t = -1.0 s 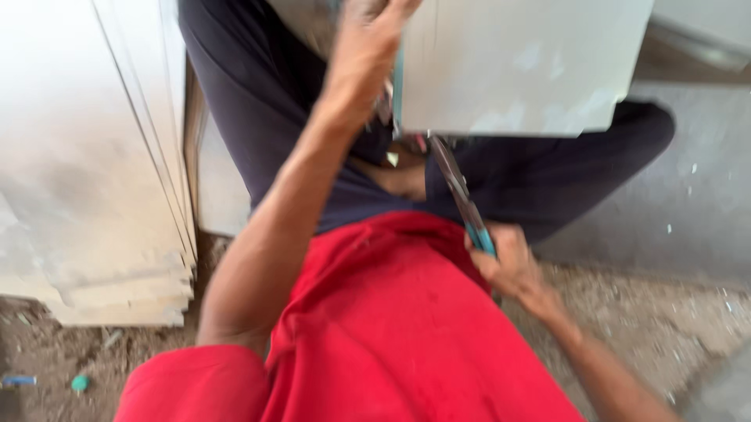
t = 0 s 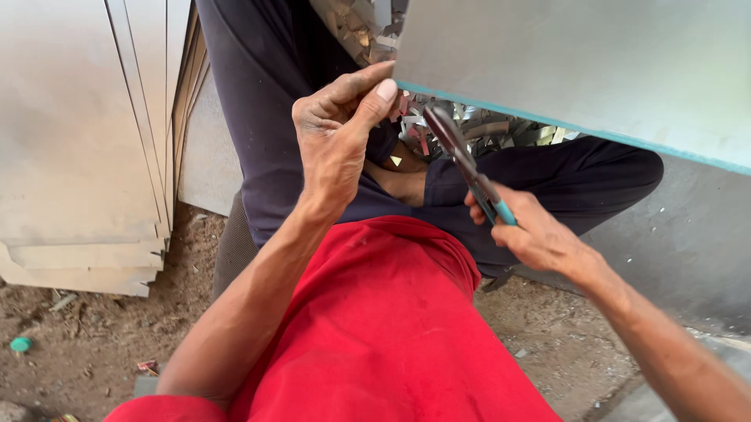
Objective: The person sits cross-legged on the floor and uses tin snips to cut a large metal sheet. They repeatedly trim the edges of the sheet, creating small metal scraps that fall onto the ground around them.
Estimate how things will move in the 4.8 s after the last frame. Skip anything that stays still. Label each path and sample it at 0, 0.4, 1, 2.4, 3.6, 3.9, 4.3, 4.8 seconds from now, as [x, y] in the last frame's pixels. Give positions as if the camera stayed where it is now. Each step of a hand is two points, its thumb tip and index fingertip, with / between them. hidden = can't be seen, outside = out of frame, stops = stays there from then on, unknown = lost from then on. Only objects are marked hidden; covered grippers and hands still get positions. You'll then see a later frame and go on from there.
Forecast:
tin snips with teal handles: [472, 173] [462, 148] [506, 208] [487, 212] [526, 206] [481, 226] [456, 181] [457, 173]
large metal sheet: [581, 68] [555, 72] [596, 70] [513, 133] [420, 69] [516, 120] [477, 88] [472, 85]
left hand: [391, 89]/[392, 69] [395, 90]/[363, 77] [444, 9]/[421, 35] [479, 77]/[474, 78] [555, 136]/[554, 145] [463, 78]/[459, 91] [415, 126]/[411, 120] [410, 121]/[409, 119]
right hand: [499, 233]/[473, 203] [499, 205]/[473, 186] [516, 261]/[511, 259] [488, 273]/[475, 267] [498, 259]/[483, 246] [485, 288]/[469, 267] [470, 259]/[439, 215] [473, 244]/[451, 222]

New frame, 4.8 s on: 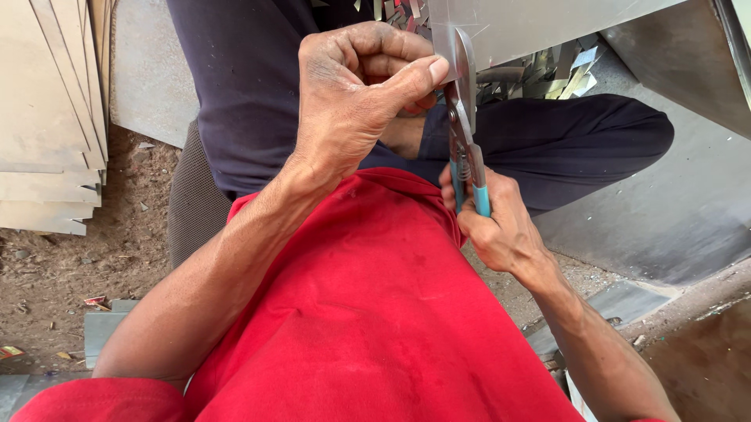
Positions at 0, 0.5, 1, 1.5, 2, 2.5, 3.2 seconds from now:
tin snips with teal handles: [465, 131] [467, 123] [472, 118] [480, 167] [502, 195] [518, 186] [527, 168]
large metal sheet: [528, 23] [556, 18] [568, 14] [528, 21] outside outside outside
small metal offcut strip: hidden [441, 53] [448, 50] [454, 29] [459, 8] hidden hidden
left hand: [435, 61]/[432, 57] [438, 74]/[432, 70] [445, 77]/[438, 78] [427, 24]/[417, 16] [471, 11]/outside [598, 64]/[581, 39] [596, 124]/[586, 110]
right hand: [469, 215]/[448, 186] [476, 227]/[448, 187] [472, 204]/[462, 197] [472, 228]/[465, 228] [468, 242]/[459, 233] [469, 231]/[467, 192] [475, 214]/[466, 200]

